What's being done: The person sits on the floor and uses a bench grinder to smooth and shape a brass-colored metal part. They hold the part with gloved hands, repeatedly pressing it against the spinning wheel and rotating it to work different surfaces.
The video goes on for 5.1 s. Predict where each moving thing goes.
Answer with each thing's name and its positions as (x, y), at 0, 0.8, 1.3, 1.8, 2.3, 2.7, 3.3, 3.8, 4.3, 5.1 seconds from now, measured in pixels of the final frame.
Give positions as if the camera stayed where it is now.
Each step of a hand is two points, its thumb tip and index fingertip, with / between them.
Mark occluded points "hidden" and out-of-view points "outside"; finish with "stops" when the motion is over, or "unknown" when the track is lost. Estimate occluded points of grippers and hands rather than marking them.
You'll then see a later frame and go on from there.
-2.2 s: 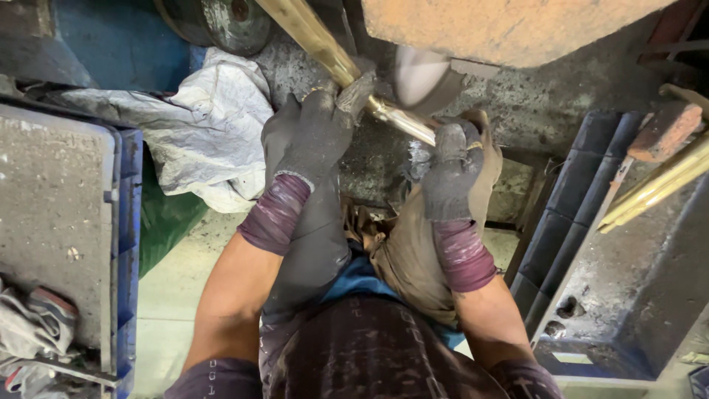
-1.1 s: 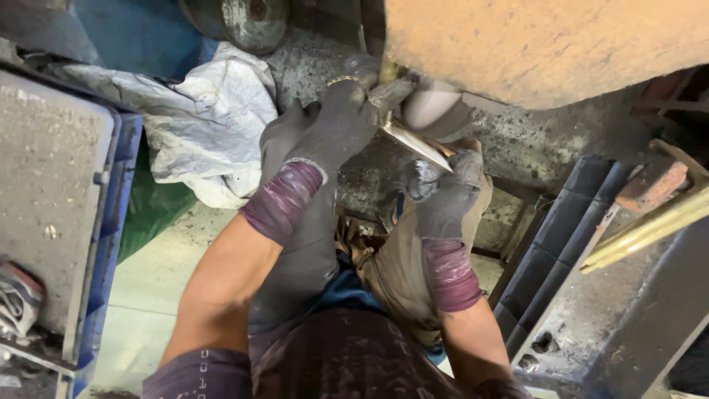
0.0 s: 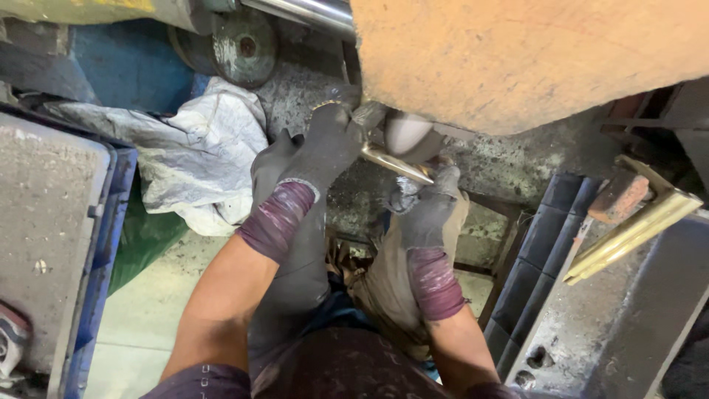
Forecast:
bent brass faucet spout: (382, 158) (391, 157) (373, 147) (288, 237) (428, 381) outside (527, 355) outside outside (490, 231)
left hand: (380, 106)/(372, 108) (377, 104)/(375, 101) (365, 101)/(361, 91) (316, 266)/(320, 250) (389, 383)/(391, 329) outside (325, 352)/(345, 316) (361, 366)/(382, 343) (389, 330)/(399, 303) (360, 188)/(358, 163)
right hand: (456, 166)/(430, 158) (461, 170)/(436, 158) (418, 171)/(417, 163) (389, 314)/(394, 299) (405, 371)/(431, 338) outside/(511, 381) (448, 329)/(455, 333) (467, 390)/(494, 357) (463, 361)/(503, 353) (622, 197)/(635, 207)

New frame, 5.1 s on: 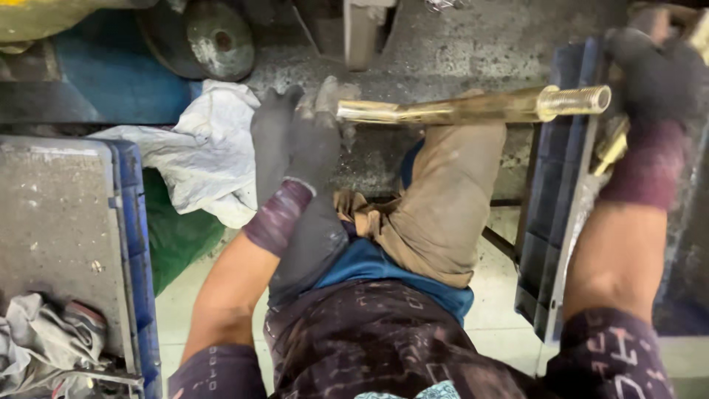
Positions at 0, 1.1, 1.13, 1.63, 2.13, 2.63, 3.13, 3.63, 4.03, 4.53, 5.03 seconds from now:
bent brass faucet spout: (471, 109) (444, 56) (445, 57) (434, 64) (427, 79) (436, 120) (488, 188) (504, 213) (467, 100) (409, 58) (391, 51)
reddish polishing compound bar: hidden (369, 97) (371, 99) (593, 105) (651, 47) (600, 52) stops
left hand: (321, 108)/(315, 87) (317, 111)/(315, 98) (317, 110)/(316, 98) (323, 100)/(320, 98) (324, 88)/(319, 100) (332, 152)/(320, 122) (313, 225)/(293, 191) (314, 214)/(306, 184) (307, 131)/(289, 99) (304, 122)/(290, 95) (311, 110)/(297, 84)
right hand: (628, 22)/(654, 29) (338, 107)/(369, 104) (344, 108)/(373, 105) (566, 110)/(569, 91) (664, 61)/(651, 74) (632, 213)/(578, 146) (404, 205)/(402, 177) (432, 193)/(434, 166) (393, 126)/(398, 108) (366, 90)/(367, 86) (371, 79)/(387, 80)

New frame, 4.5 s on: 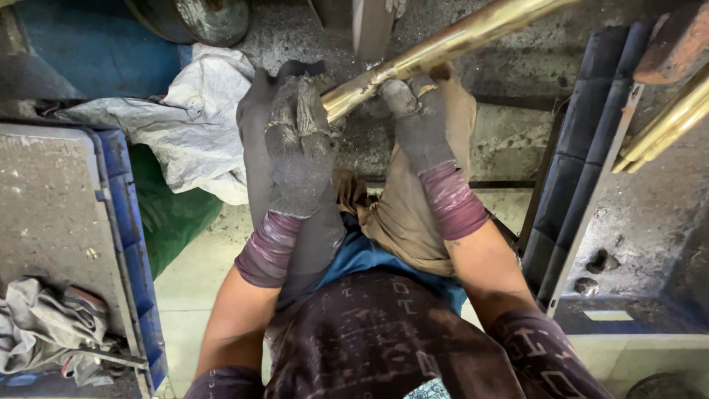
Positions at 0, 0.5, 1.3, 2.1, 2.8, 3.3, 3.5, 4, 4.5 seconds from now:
bent brass faucet spout: (443, 47) (421, 35) (413, 33) (427, 46) (413, 64) (412, 61) (425, 59) (422, 52) (394, 80)
left hand: (316, 119)/(300, 87) (322, 101)/(307, 70) (320, 78)/(296, 56) (339, 86)/(318, 49) (307, 84)/(296, 76) (315, 82)/(318, 73) (329, 73)/(338, 67) (328, 71)/(338, 67) (320, 81)/(323, 70)
right hand: (389, 81)/(388, 72) (396, 69)/(412, 67) (398, 70)/(411, 60) (430, 66)/(426, 58) (420, 77)/(436, 64) (420, 80)/(416, 72) (429, 76)/(421, 68) (425, 77)/(419, 71) (416, 74)/(410, 72)

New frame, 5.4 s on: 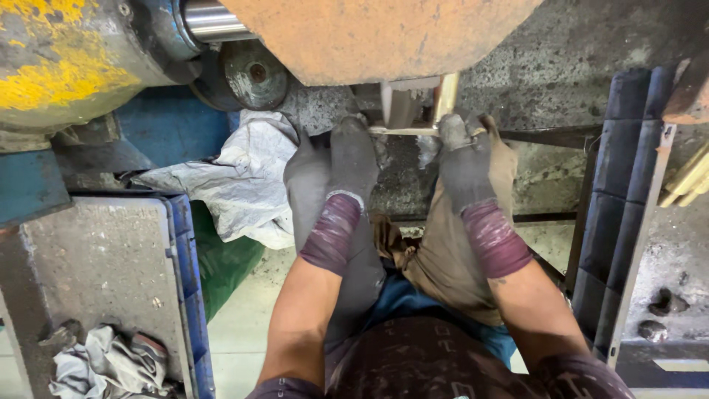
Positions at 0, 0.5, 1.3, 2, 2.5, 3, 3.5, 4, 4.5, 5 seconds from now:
bent brass faucet spout: (445, 100) (414, 129) (437, 98) (442, 106) (408, 137) (414, 122) (568, 244) (580, 360) (535, 331) (517, 178)
left hand: (358, 125)/(371, 125) (336, 121)/(347, 126) (356, 113)/(364, 117) (340, 144)/(334, 126) (341, 129)/(349, 125) (355, 116)/(361, 121) (390, 249)/(385, 230) (413, 309)/(427, 286) (390, 260)/(406, 232) (360, 143)/(377, 131)
right hand: (451, 120)/(443, 117) (439, 118)/(452, 117) (449, 107)/(441, 115) (437, 135)/(432, 119) (436, 119)/(431, 114) (439, 106)/(432, 120) (459, 272)/(460, 251) (482, 291)/(485, 265) (487, 242)/(491, 211) (478, 165)/(483, 136)

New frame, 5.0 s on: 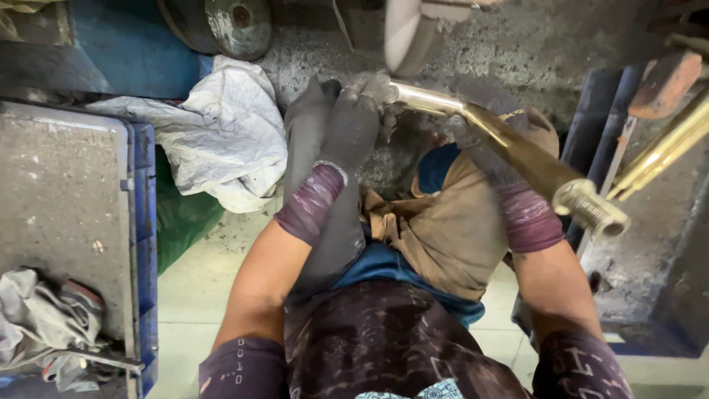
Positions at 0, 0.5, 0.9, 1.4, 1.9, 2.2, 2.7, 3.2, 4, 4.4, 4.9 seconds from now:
bent brass faucet spout: (510, 144) (517, 90) (499, 62) (530, 39) (521, 43) (484, 60) (513, 52) (499, 56) (453, 98) (492, 82) (441, 100)
left hand: (368, 89)/(384, 83) (369, 70)/(376, 76) (367, 75)/(367, 57) (380, 80)/(391, 73) (376, 70)/(385, 78) (358, 68)/(356, 60) (385, 66)/(395, 71) (383, 65)/(391, 70) (364, 89)/(371, 74) (382, 95)/(390, 64) (372, 77)/(381, 76)
right hand: (473, 130)/(479, 107) (434, 102)/(426, 105) (417, 101)/(430, 94) (450, 95)/(464, 91) (442, 100)/(452, 93) (422, 100)/(439, 81) (460, 95)/(468, 92) (466, 80)/(476, 80) (458, 109)/(478, 73) (481, 105)/(502, 71) (445, 116)/(467, 82)

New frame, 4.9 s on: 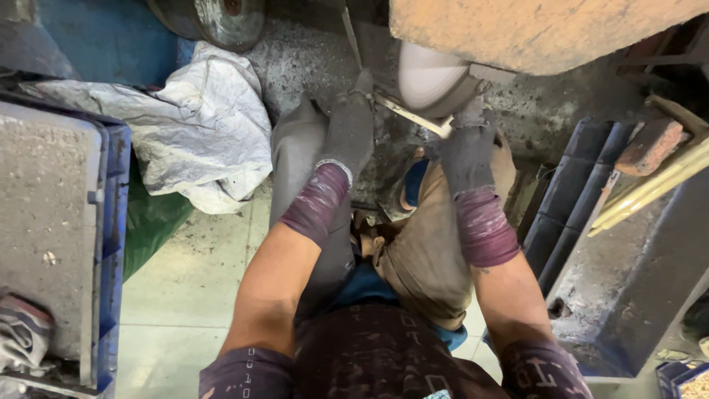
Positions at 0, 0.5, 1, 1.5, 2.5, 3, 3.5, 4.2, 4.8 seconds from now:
bent brass faucet spout: (432, 125) (451, 136) (506, 101) (447, 128) (558, 251) (518, 384) (518, 145) (505, 112) (522, 112)
left hand: (365, 96)/(375, 94) (368, 105)/(375, 103) (385, 118)/(389, 111) (372, 75)/(377, 94) (397, 202)/(410, 211) (430, 268)/(450, 249) (386, 162)/(390, 176) (380, 109)/(388, 96) (382, 117)/(389, 92)
right hand: (431, 137)/(457, 105) (443, 140)/(465, 117) (487, 132)/(498, 110) (482, 119)/(470, 106) (464, 262)/(471, 244) (455, 296)/(450, 280) (466, 180)/(458, 176) (472, 129)/(478, 128) (476, 131)/(479, 127)

